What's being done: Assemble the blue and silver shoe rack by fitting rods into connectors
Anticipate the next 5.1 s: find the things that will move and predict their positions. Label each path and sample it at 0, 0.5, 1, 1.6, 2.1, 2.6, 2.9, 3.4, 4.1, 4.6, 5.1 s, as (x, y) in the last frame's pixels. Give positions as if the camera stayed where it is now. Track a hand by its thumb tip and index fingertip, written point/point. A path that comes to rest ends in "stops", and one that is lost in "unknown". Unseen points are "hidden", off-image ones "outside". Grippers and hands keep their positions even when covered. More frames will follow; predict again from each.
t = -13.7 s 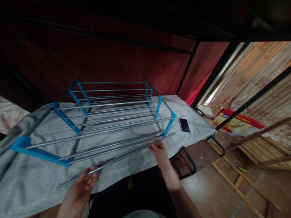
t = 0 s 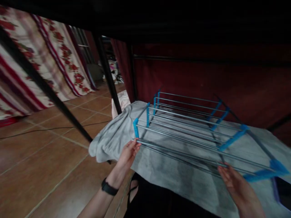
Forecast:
silver metal rod: (176, 156) (181, 154) (182, 151) stops
blue and silver shoe rack: (184, 127) (184, 127) (184, 127) (184, 127) (180, 126) stops
left hand: (137, 141)/(137, 140) (138, 136)/(139, 137) (138, 134)/(140, 139) (137, 136)/(132, 131) (135, 133)/(138, 130) (136, 133)/(137, 130) (136, 133)/(138, 131) (139, 136)/(140, 133) (140, 136)/(140, 134) (139, 137)/(141, 131) (139, 129)/(136, 118)
right hand: (227, 167)/(225, 165) (212, 167)/(206, 165) (152, 147)/(148, 140) (155, 143)/(147, 137) (156, 143)/(148, 136) (154, 142)/(148, 135) (154, 142)/(148, 136) (155, 142)/(148, 136) (154, 141)/(149, 139) (153, 143)/(148, 138) (163, 137)/(160, 133)

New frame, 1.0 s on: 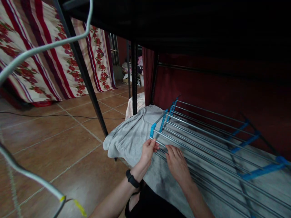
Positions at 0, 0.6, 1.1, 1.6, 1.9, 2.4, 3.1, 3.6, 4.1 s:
blue and silver shoe rack: (204, 144) (204, 144) (201, 141) stops
left hand: (157, 139)/(157, 143) (154, 140)/(150, 133) (153, 136)/(156, 134) (154, 136)/(155, 134) (154, 137)/(155, 135) (156, 140)/(157, 138) (156, 140)/(157, 138) (156, 142)/(158, 136) (158, 133)/(156, 122)
right hand: (168, 155)/(165, 147) (171, 152)/(163, 143) (172, 151)/(164, 143) (170, 150)/(164, 142) (170, 150)/(164, 142) (170, 150)/(164, 142) (169, 149)/(164, 145) (169, 151)/(164, 144) (181, 147)/(179, 143)

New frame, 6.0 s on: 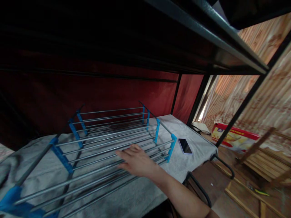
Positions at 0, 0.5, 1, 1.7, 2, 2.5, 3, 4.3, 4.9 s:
blue and silver shoe rack: hidden (122, 139) (124, 136) (123, 136) (123, 136) (122, 138) (121, 143) (122, 146) (122, 145)
right hand: (122, 161)/(120, 150) (161, 118)/(160, 123) unknown

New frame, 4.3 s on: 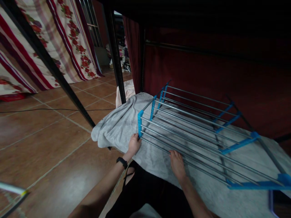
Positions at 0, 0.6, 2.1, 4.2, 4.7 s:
blue and silver shoe rack: (189, 127) (189, 126) (187, 121) (183, 123) (188, 124)
left hand: (140, 140)/(141, 138) (140, 138)/(141, 138) (144, 135)/(141, 138) unknown
right hand: (171, 156)/(168, 153) (171, 155)/(168, 152) (238, 194)/(241, 186) (225, 182)/(227, 185) (234, 193)/(242, 189)

